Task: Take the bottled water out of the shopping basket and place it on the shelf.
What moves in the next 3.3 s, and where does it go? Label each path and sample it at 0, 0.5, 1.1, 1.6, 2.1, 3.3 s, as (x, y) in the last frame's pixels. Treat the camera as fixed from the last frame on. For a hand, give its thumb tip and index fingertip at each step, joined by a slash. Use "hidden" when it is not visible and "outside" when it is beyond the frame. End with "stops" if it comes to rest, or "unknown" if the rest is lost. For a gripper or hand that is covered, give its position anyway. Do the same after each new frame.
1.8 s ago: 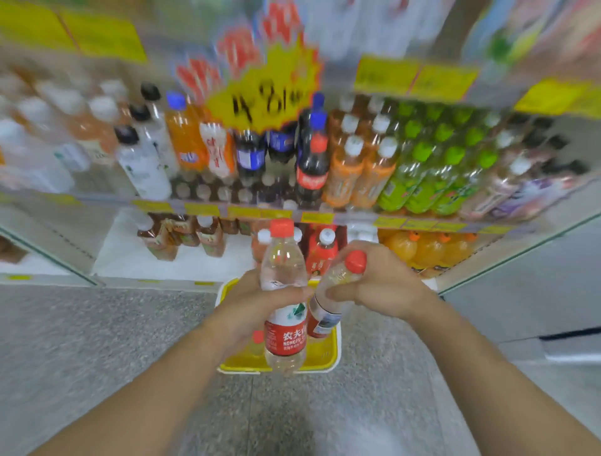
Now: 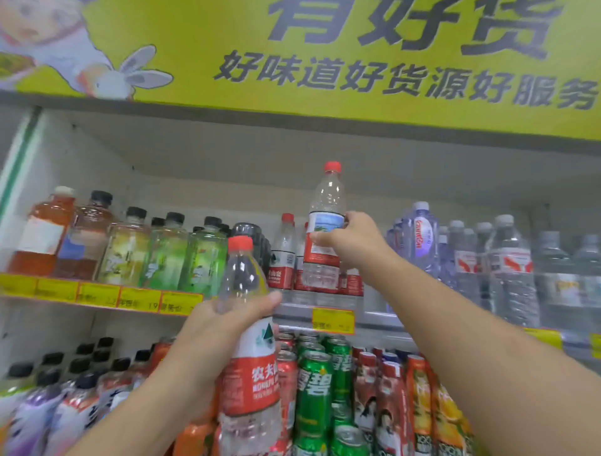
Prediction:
red-capped Nongfu Spring water bottle: (325, 230) (306, 258) (306, 261) (305, 261) (306, 259) (298, 262)
red-capped Nongfu Spring water bottle: (247, 350) (240, 324) (234, 300) (245, 283) (244, 284) (320, 246)
right hand: (310, 239)/(325, 233) (294, 267)/(310, 261) (302, 268)/(313, 266) (291, 266)/(308, 264) (300, 275)/(312, 267) (312, 241)/(324, 242)

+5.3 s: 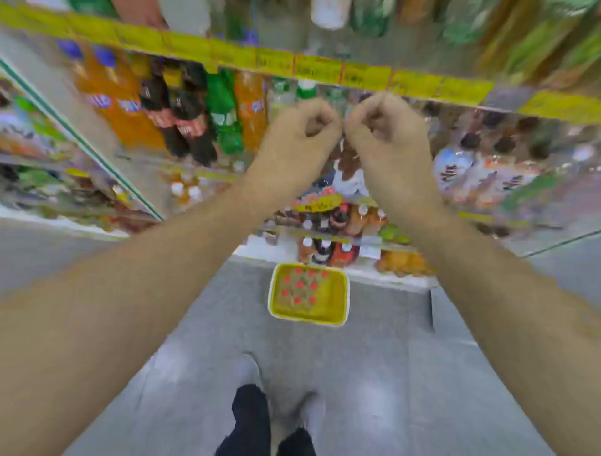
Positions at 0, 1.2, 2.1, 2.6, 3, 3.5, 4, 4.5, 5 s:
left hand: (330, 134)/(337, 144) (304, 277)/(307, 279) (316, 256)/(348, 237) unknown
right hand: (353, 134)/(346, 135) (317, 282)/(313, 276) (373, 160)/(365, 146) unknown

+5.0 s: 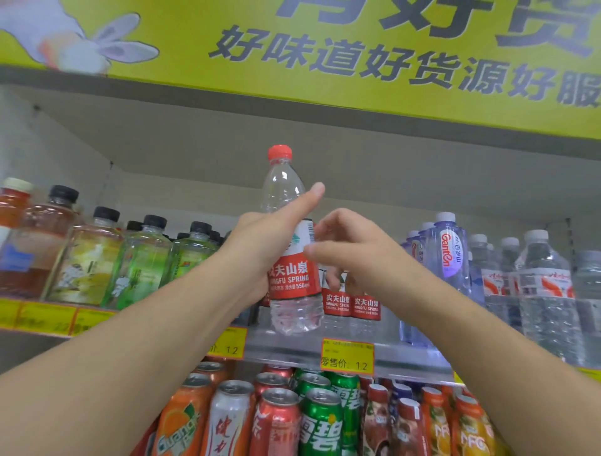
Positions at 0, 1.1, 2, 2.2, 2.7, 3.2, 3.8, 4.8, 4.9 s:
red-capped Nongfu Spring water bottle: (290, 244) (270, 271) hidden hidden hidden hidden hidden (274, 272) (274, 272)
left hand: (335, 189)/(317, 222) (249, 248)/(252, 258) outside unknown
right hand: (305, 250)/(312, 244) (261, 287)/(280, 290) outside unknown

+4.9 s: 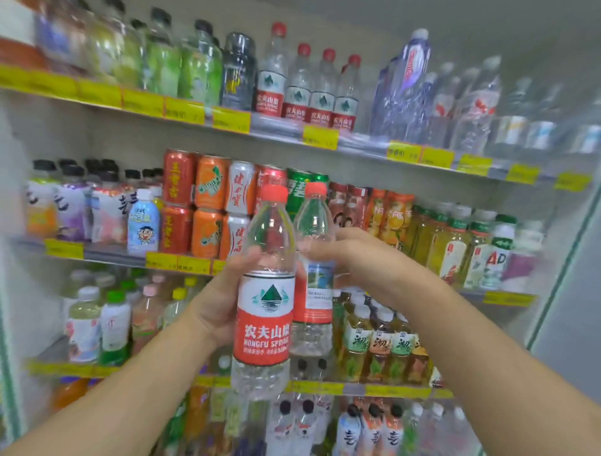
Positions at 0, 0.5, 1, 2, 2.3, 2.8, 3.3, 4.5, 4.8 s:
red-capped Nongfu Spring water bottle: (313, 273) (310, 261) (317, 184) (296, 81) (297, 85) stops
red-capped Nongfu Spring water bottle: (266, 296) (242, 318) (269, 269) (229, 92) (234, 98) (253, 97) (313, 52) (325, 93) (324, 91)
left hand: (270, 259)/(304, 278) (243, 258)/(293, 286) (284, 225)/(302, 222) (244, 27)/(252, 62) (249, 37)/(260, 69) (270, 27)/(276, 65) outside/(303, 39) (293, 59)/(299, 83) (280, 142)/(283, 148)
right hand: (296, 248)/(300, 251) (327, 224)/(298, 222) (292, 160)/(312, 167) (287, 71)/(302, 73) (285, 74)/(298, 81) (301, 52)/(303, 54) (294, 41)/(314, 41) (327, 108)/(333, 108) (316, 134)/(308, 140)

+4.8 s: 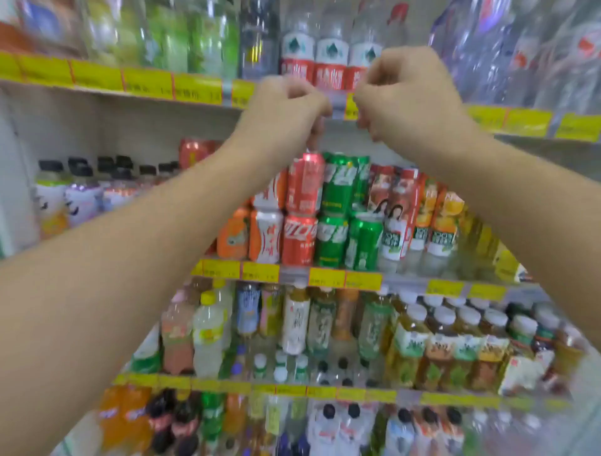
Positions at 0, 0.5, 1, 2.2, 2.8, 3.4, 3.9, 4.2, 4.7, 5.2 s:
red-capped Nongfu Spring water bottle: hidden hidden hidden outside outside (361, 336) (444, 78) outside (404, 47) (404, 47)
red-capped Nongfu Spring water bottle: hidden hidden hidden outside outside (303, 336) (331, 107) (329, 42) (327, 37) (341, 9)
left hand: (323, 111)/(328, 119) outside outside outside outside (319, 333)/(344, 324) (398, 84)/(361, 133) (375, 32)/(360, 50) (346, 5)/(351, 31) outside/(370, 11)
right hand: (374, 96)/(361, 106) outside outside outside outside (339, 338)/(357, 304) (429, 76)/(450, 48) outside (401, 63)/(402, 55) (406, 61)/(407, 64)

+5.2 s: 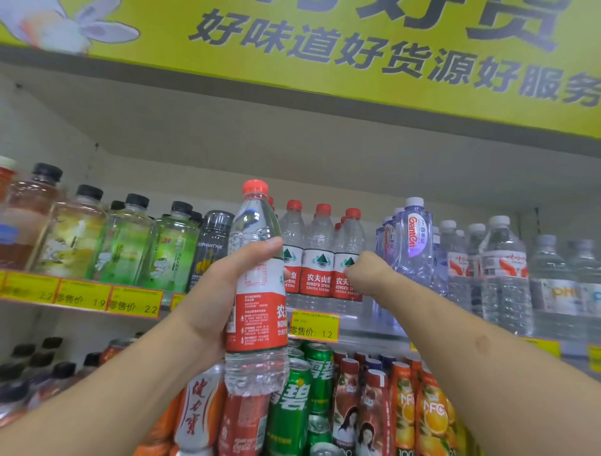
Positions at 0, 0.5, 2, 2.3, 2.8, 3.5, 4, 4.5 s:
red-capped Nongfu Spring water bottle: (256, 290) (257, 248) (244, 245) (208, 293) hidden hidden hidden hidden
left hand: (289, 248)/(297, 271) (297, 199)/(321, 242) (211, 283)/(215, 294) (185, 429)/(190, 448) unknown
right hand: (353, 272)/(353, 278) (247, 262)/(258, 268) (240, 279)/(259, 287) (248, 402)/(241, 391) unknown

